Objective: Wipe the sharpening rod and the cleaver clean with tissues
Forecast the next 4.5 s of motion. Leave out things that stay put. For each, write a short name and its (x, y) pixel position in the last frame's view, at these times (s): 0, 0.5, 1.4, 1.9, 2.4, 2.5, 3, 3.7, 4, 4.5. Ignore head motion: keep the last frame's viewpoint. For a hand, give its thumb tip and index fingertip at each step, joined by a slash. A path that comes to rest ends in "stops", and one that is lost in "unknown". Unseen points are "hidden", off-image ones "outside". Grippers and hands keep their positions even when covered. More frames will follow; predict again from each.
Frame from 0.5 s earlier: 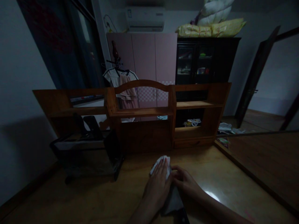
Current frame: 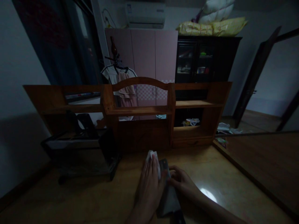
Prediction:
white tissue: (153, 160) (161, 164) (156, 163) (150, 161) (158, 164) (160, 164) (151, 165) (165, 167) (163, 169) (157, 168)
left hand: (165, 172)/(157, 155) (171, 177)/(169, 160) (165, 172)/(161, 157) (160, 170)/(156, 157) unknown
right hand: (169, 179)/(166, 172) (168, 178)/(165, 171) (168, 179)/(166, 171) (168, 179)/(167, 172) (169, 178)/(168, 171) (169, 177)/(168, 171) (168, 178)/(167, 172) (173, 174)/(171, 168) (173, 175)/(171, 168) (174, 172)/(172, 166)

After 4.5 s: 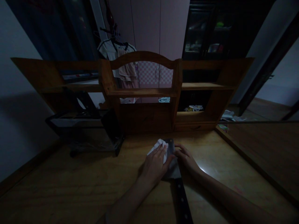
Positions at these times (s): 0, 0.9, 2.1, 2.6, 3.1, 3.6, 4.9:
steel cleaver with black handle: (174, 172) (174, 169) (172, 160) (178, 153) (183, 157) (178, 149) (177, 164)
white tissue: (159, 148) (156, 153) (176, 165) (176, 161) (166, 150) (179, 157) (163, 139)
left hand: (173, 157)/(169, 146) (173, 156)/(166, 153) (184, 175)/(187, 173) (186, 178)/(191, 166) (177, 163)/(181, 153) (186, 175)/(192, 160) (165, 152)/(168, 139)
right hand: (175, 152)/(173, 147) (179, 145)/(176, 146) (179, 144)/(175, 147) (182, 145)/(181, 144) (186, 143)/(182, 143) (184, 144)/(182, 145) (181, 146)/(178, 147)

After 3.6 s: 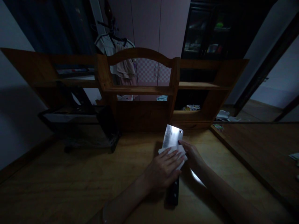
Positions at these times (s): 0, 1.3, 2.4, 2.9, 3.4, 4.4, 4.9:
steel cleaver with black handle: (172, 146) (171, 161) (169, 169) (170, 175) (165, 173) (166, 174) (166, 170)
white tissue: (173, 154) (158, 136) (154, 139) (163, 144) (151, 138) (152, 140) (148, 136)
left hand: (179, 170)/(186, 157) (160, 149)/(163, 136) (164, 149)/(161, 136) (173, 159)/(176, 146) (160, 146)/(161, 135) (161, 147)/(162, 135) (153, 142)/(153, 131)
right hand: (179, 142)/(177, 143) (176, 143)/(172, 144) (169, 152)/(166, 146) (167, 155)/(164, 150) (167, 155)/(163, 149) (167, 155)/(163, 150) (169, 154)/(165, 150)

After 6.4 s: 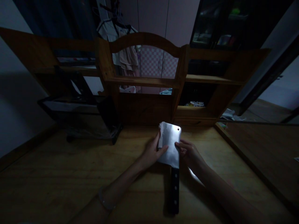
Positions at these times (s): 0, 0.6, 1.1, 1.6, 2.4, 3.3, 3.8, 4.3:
steel cleaver with black handle: (171, 157) (174, 152) (175, 156) (169, 164) (167, 168) stops
white tissue: (160, 132) (165, 135) (165, 138) (160, 132) (155, 133) (159, 130) (161, 132) (159, 133)
left hand: (168, 145)/(163, 128) (165, 147)/(170, 136) (174, 154)/(181, 141) (167, 145)/(172, 133) (165, 145)/(170, 131) (162, 142)/(168, 130) (167, 145)/(174, 134) (167, 145)/(172, 134)
right hand: (176, 144)/(174, 139) (180, 140)/(178, 136) (177, 142)/(176, 137) (172, 147)/(169, 140) (169, 151)/(166, 143) stops

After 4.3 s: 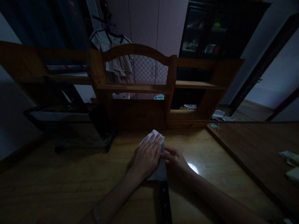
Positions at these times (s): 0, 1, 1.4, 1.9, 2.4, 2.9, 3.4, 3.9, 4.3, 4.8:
steel cleaver with black handle: (160, 172) (168, 167) (169, 158) (171, 163) (171, 157) (172, 157) (172, 147) (171, 155) (173, 151) (172, 154)
white tissue: (153, 138) (161, 147) (157, 143) (164, 148) (162, 142) (158, 147) (165, 156) (156, 145) (166, 155) (160, 146)
left hand: (160, 149)/(165, 138) (171, 163)/(176, 150) (163, 155)/(165, 141) (172, 166)/(179, 153) (167, 159)/(171, 145) (166, 159)/(173, 151) (172, 176)/(178, 162) (161, 156)/(167, 149) (169, 170)/(175, 159) (164, 159)/(169, 153)
right hand: (162, 155)/(158, 148) (174, 140)/(170, 146) (175, 141)/(171, 143) (176, 141)/(173, 144) (176, 141)/(172, 142) (176, 141)/(172, 141) (177, 141)/(174, 142) (176, 141)/(172, 141) (177, 141)/(174, 141) (177, 141)/(174, 141)

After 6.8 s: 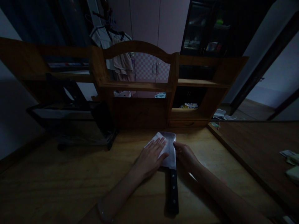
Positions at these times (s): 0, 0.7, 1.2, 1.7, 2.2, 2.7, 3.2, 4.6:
steel cleaver with black handle: (171, 161) (165, 172) (165, 173) (165, 170) (172, 161) (170, 156) (172, 152) (172, 147)
white tissue: (158, 141) (155, 142) (160, 141) (149, 141) (162, 143) (156, 138) (167, 148) (172, 157)
left hand: (168, 156)/(168, 143) (165, 151)/(167, 141) (167, 152)/(171, 141) (161, 148)/(161, 139) (169, 155)/(174, 145) (160, 145)/(165, 136) (174, 163)/(183, 153) (178, 177)/(187, 163)
right hand: (173, 144)/(170, 144) (169, 143)/(168, 149) (168, 145)/(168, 149) (167, 148)/(166, 151) (173, 143)/(172, 143) (176, 140)/(174, 141) (176, 141)/(175, 143) (178, 140)/(177, 142)

